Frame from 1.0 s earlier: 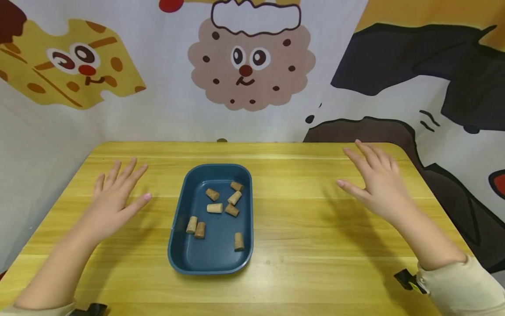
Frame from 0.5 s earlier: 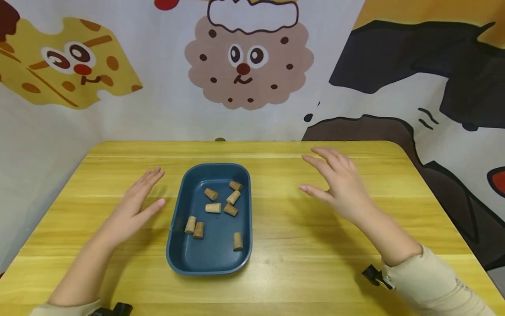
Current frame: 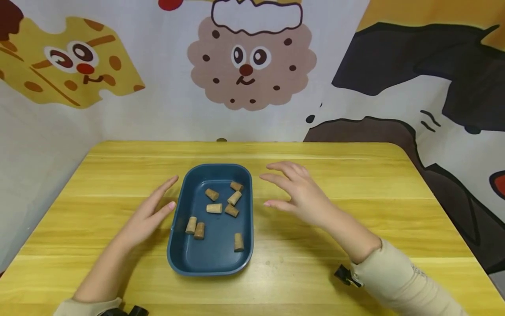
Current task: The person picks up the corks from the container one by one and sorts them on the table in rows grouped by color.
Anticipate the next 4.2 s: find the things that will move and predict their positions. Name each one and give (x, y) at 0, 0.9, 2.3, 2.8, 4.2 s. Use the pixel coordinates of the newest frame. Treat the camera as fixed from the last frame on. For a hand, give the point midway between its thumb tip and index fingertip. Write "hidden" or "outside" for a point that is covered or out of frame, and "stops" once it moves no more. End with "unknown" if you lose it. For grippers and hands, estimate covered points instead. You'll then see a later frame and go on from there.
brown cork: (232, 211) (232, 211) (230, 211) (227, 207) (252, 181)
right hand: (263, 191) (232, 208) (230, 214) (227, 210) (254, 183)

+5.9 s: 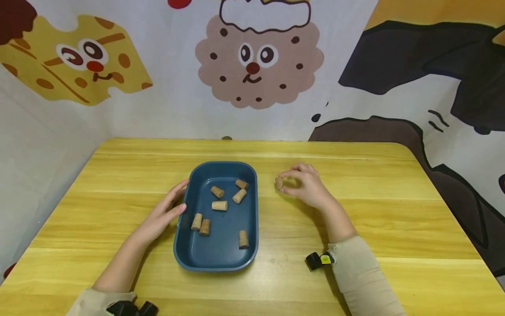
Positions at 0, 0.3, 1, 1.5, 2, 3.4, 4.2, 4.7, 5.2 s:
brown cork: (205, 226) (205, 226) (205, 226) (205, 226) (205, 226) (205, 226) (207, 227) (207, 218) (215, 206)
right hand: (282, 184) (282, 185) (283, 186) (280, 181) (255, 188) (208, 227) (209, 229) (210, 220) (219, 208)

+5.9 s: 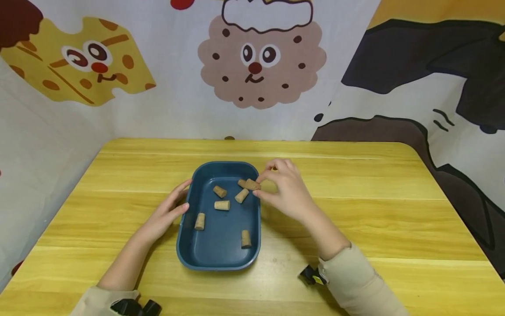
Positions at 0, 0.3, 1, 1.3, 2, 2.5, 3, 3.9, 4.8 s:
brown cork: (252, 185) (268, 180) (291, 176) (296, 178) (297, 183) stops
right hand: (256, 189) (272, 185) (296, 182) (299, 184) (299, 189) (300, 191) (300, 192) (300, 186) (252, 177)

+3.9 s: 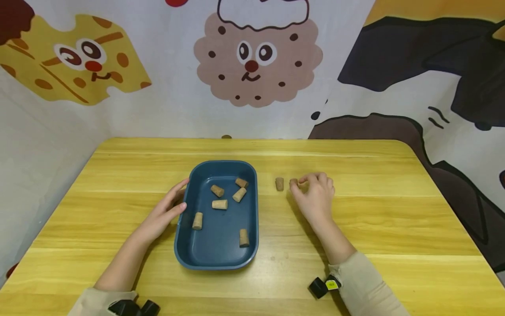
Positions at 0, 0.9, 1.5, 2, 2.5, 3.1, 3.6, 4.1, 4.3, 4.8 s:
brown cork: (217, 190) (217, 190) (217, 190) (217, 190) (217, 190) (215, 193) (214, 194) (212, 189) (212, 184) (215, 180)
right hand: (297, 185) (249, 176) (225, 179) (217, 185) (215, 189) (213, 192) (211, 191) (212, 188) (213, 186) (217, 183)

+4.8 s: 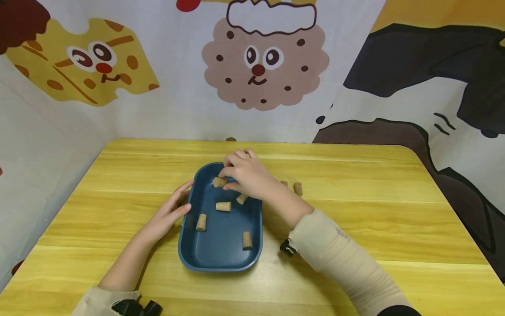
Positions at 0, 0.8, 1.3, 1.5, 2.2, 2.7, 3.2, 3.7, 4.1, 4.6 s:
brown cork: (220, 182) (238, 177) (262, 175) (274, 174) (303, 176) (315, 181) (314, 185) stops
right hand: (222, 185) (241, 181) (264, 179) (276, 179) (305, 182) (316, 186) (316, 192) stops

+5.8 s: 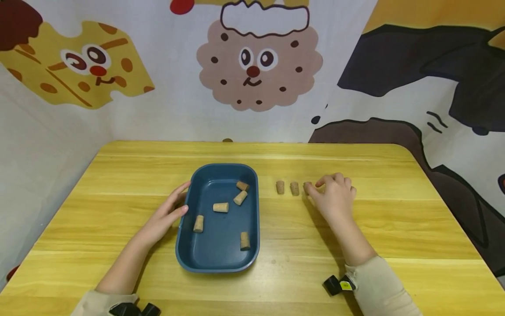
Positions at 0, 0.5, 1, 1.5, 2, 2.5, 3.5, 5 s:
brown cork: (242, 186) (242, 186) (242, 186) (242, 186) (242, 186) (242, 186) (243, 187) (235, 177)
right hand: (313, 187) (289, 180) (258, 174) (245, 173) (240, 178) (239, 183) (241, 186) (237, 178)

